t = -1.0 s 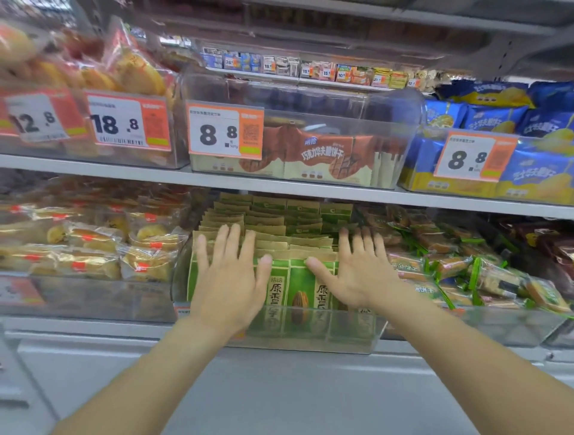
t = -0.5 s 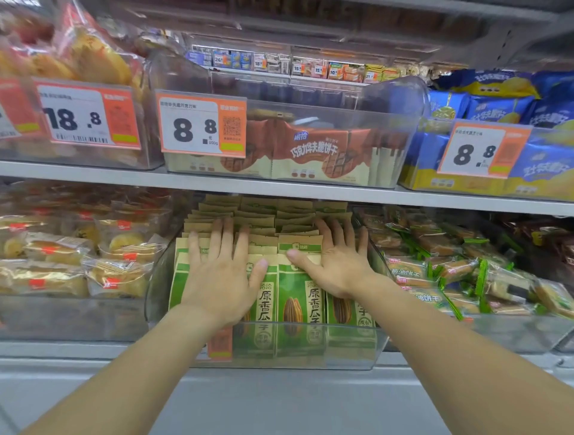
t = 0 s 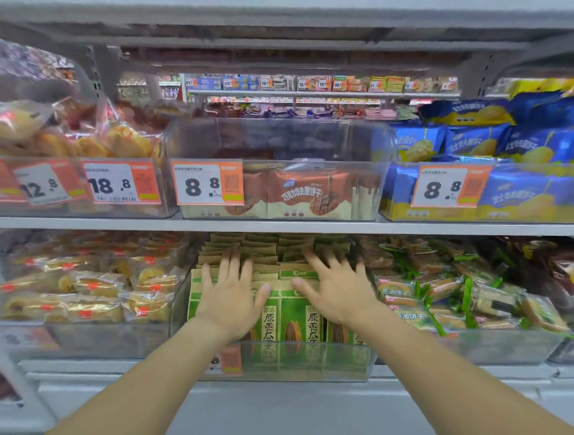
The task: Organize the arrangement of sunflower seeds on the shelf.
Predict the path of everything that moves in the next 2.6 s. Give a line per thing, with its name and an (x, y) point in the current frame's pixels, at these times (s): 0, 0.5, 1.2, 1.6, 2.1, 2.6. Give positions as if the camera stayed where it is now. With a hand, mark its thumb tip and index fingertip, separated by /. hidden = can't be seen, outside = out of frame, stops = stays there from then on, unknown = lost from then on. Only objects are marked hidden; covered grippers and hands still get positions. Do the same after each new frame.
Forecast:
left hand: (267, 282)/(250, 255) (261, 270)/(249, 252) (259, 271)/(247, 261) (260, 273)/(245, 262) (269, 286)/(259, 262) (269, 284)/(259, 262)
right hand: (295, 276)/(304, 244) (295, 260)/(316, 238) (340, 252)/(331, 251) (331, 249)/(329, 252) (314, 289)/(324, 262) (298, 271)/(315, 242)

